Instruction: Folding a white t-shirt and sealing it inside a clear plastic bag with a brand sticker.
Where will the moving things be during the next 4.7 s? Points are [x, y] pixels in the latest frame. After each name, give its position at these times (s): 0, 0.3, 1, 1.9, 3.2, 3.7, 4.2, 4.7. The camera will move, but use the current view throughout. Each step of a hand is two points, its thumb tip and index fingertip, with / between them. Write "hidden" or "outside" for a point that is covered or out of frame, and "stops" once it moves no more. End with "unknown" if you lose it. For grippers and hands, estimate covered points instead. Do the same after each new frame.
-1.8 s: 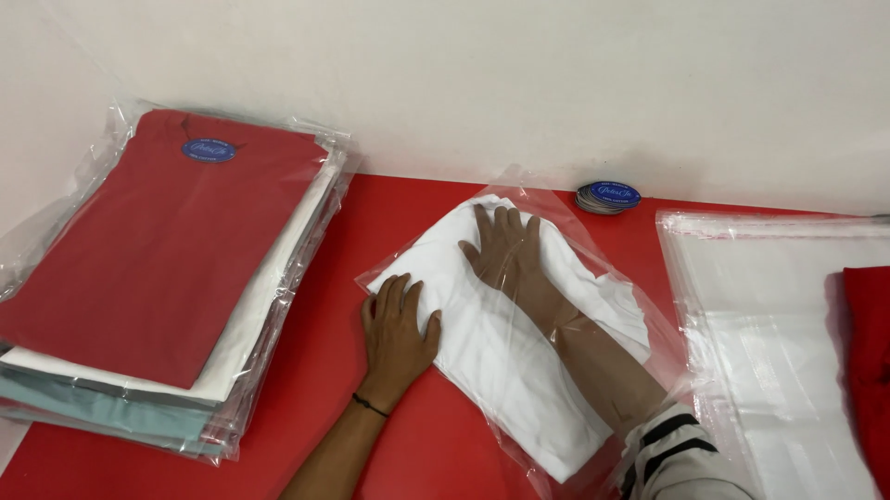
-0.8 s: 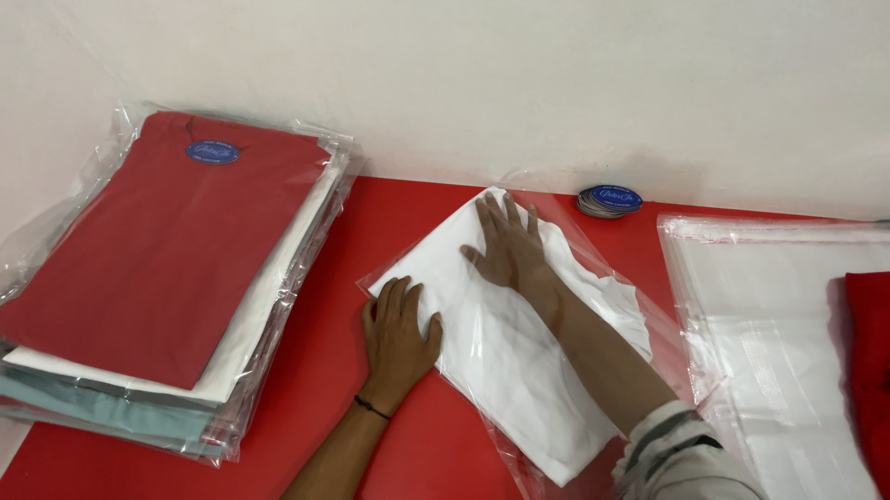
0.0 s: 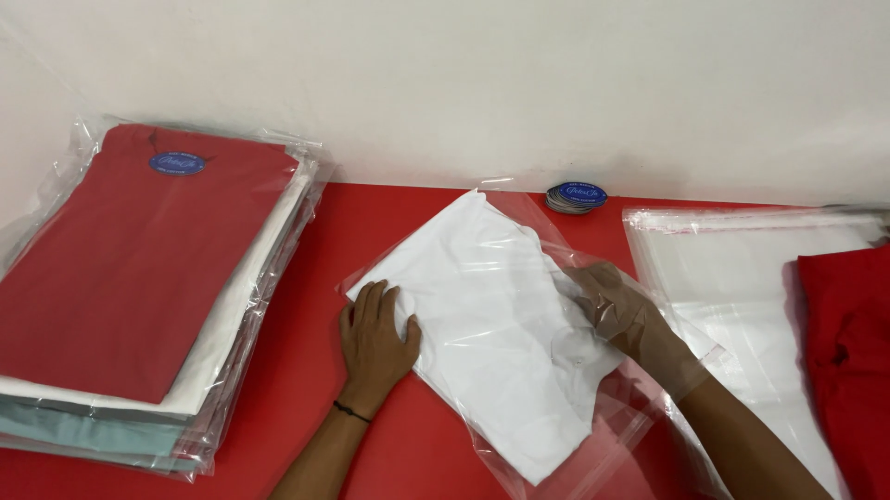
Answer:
white t-shirt: [487, 326] [485, 326] [487, 327] [493, 328] [508, 307] [510, 308] [491, 337] [474, 345]
clear plastic bag: [515, 340] [513, 340] [515, 341] [513, 340] [520, 328] [521, 330] [506, 348] [490, 349]
left hand: [411, 317]/[396, 292] [413, 317]/[397, 292] [412, 317]/[397, 292] [379, 311]/[360, 302] [415, 324]/[411, 340] [405, 325]/[401, 316] [413, 320]/[399, 321] [418, 330]/[409, 292]
right hand: [580, 301]/[560, 266] [575, 298]/[574, 277] [597, 313]/[593, 313] [469, 372]/[446, 332] [415, 276]/[409, 249] [426, 338]/[421, 294] [484, 384]/[485, 328] [501, 367]/[509, 309]

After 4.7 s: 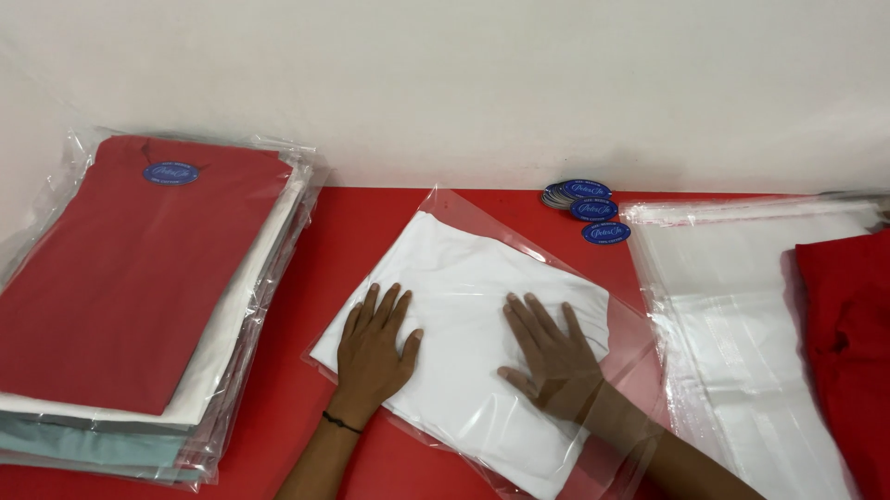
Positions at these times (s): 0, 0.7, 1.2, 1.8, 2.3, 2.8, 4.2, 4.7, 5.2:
white t-shirt: [473, 344] [490, 358] [495, 364] [496, 364] [498, 366] [498, 361] [495, 358] stops
clear plastic bag: [489, 347] [509, 358] [513, 363] [516, 364] [515, 365] [514, 359] stops
left hand: [416, 331]/[407, 293] [416, 325]/[397, 314] [407, 320]/[388, 302] [402, 320]/[386, 297] [404, 320]/[387, 298] [403, 321]/[386, 298] [398, 318]/[382, 281] [416, 300]/[413, 272] [488, 249]/[503, 234]
right hand: [501, 365]/[507, 307] [585, 281]/[592, 265] [568, 275]/[576, 267] [582, 267]/[578, 256] [569, 266]/[565, 256] [573, 247]/[582, 249] [591, 372]/[590, 327] [621, 412]/[651, 433] [622, 419]/[650, 440]

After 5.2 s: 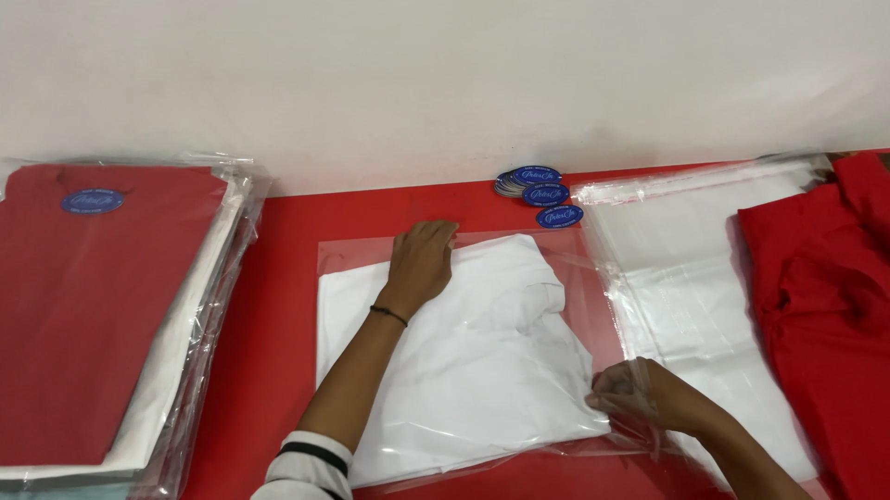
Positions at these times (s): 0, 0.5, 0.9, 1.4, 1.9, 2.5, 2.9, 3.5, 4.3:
white t-shirt: [452, 356] [457, 353] [455, 357] [451, 357] [460, 356] [456, 359] [457, 359] [465, 363] [473, 368]
left hand: [443, 246]/[457, 230] [474, 231]/[480, 241] [487, 227]/[478, 213] [328, 225]/[335, 208] [370, 307]/[366, 273] [369, 345]/[344, 282] [406, 360]/[350, 385] [406, 325]/[388, 292] [352, 299]/[345, 302]
right hand: [585, 401]/[613, 418] [591, 434]/[624, 433] [583, 402]/[599, 401] [504, 363]/[479, 333] [511, 346]/[498, 295] [677, 284]/[678, 263] [519, 398]/[529, 347] [530, 392]/[541, 341] [524, 346]/[536, 301]

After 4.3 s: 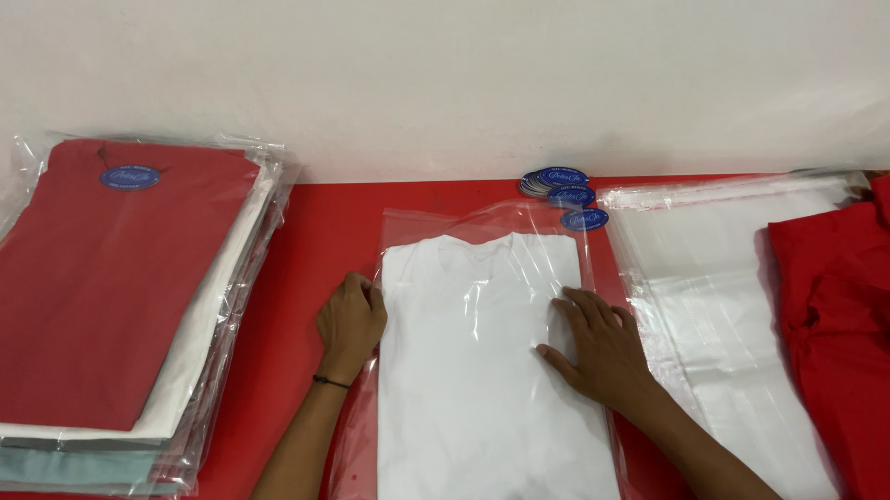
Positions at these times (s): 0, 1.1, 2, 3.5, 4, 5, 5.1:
blue oval brand sticker: [584, 219] [584, 219] [605, 219] [567, 165] [565, 172] [555, 256] [554, 266]
blue oval brand sticker: [572, 197] [572, 197] [572, 197] [555, 174] stops
left hand: [373, 288]/[366, 290] [373, 289]/[365, 282] [394, 281]/[401, 263] [392, 281]/[398, 263] [392, 281]/[398, 263] [409, 287]/[402, 278] [422, 299]/[415, 291]
right hand: [542, 345]/[556, 301] [563, 256]/[569, 233] [613, 226]/[613, 214] [576, 169]/[577, 157] [571, 178]/[575, 167] [533, 259]/[535, 255] [535, 285]/[536, 280]

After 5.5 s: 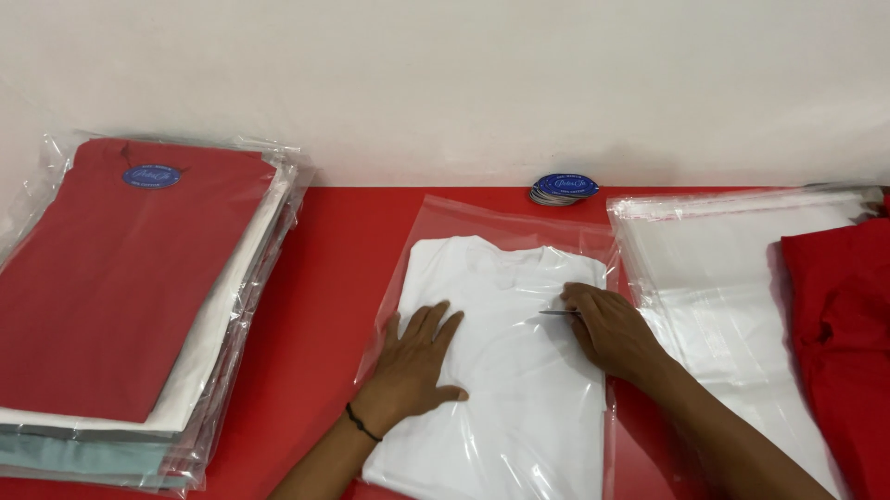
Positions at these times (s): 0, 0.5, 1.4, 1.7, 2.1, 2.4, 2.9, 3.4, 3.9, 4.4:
white t-shirt: [494, 364] [446, 340] [452, 335] [454, 333] [456, 333] [459, 332] [457, 337] stops
clear plastic bag: [496, 353] [460, 337] [466, 333] [468, 331] [470, 330] [472, 330] [470, 333] stops
blue oval brand sticker: [559, 312] [570, 385] [633, 287] [611, 287] [606, 316] [556, 298] [530, 281] [518, 289] [481, 293] [481, 293]
left hand: [465, 397]/[457, 314] [389, 316]/[409, 263] [487, 311]/[491, 307] [483, 295]/[487, 292] [480, 288]/[483, 287] [483, 289]/[485, 283] [421, 310]/[414, 286] [430, 319]/[421, 292] [396, 304]/[385, 279] [375, 302]/[371, 276]
right hand: [573, 319]/[567, 307] [574, 391]/[561, 381] [625, 295]/[630, 293] [614, 297]/[615, 288] [598, 320]/[596, 314] [560, 309]/[557, 291] [528, 299]/[528, 280] [532, 280]/[526, 275] [609, 255]/[602, 238] [529, 412]/[517, 384]

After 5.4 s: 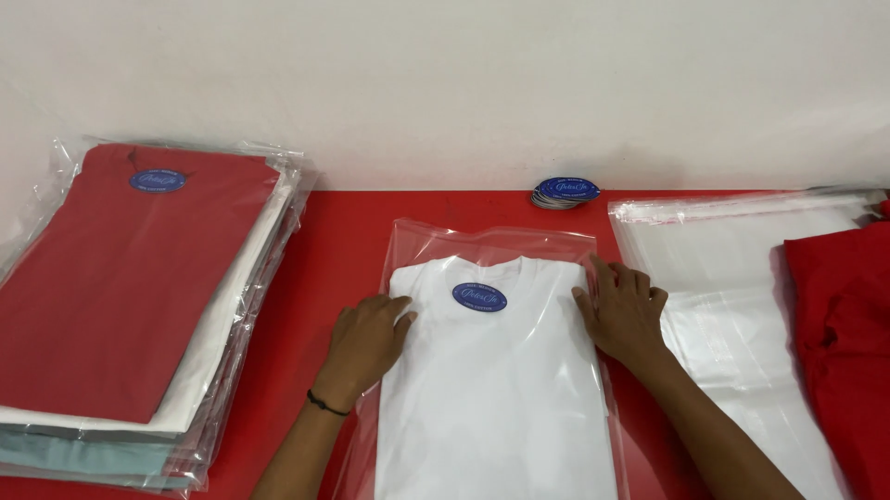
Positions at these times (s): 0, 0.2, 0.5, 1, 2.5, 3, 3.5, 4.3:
left hand: [409, 318]/[408, 305] [387, 275]/[376, 266] [392, 258]/[385, 261] [387, 253]/[381, 251] [395, 254]/[398, 246] [398, 250]/[391, 256] [398, 260]/[381, 272] [489, 307]/[470, 263]
right hand: [577, 290]/[591, 260] [588, 264]/[606, 237] [579, 249]/[591, 249] [590, 247]/[606, 239] [599, 265]/[596, 259] [593, 259]/[594, 269] [588, 262]/[592, 257] [555, 299]/[563, 266]

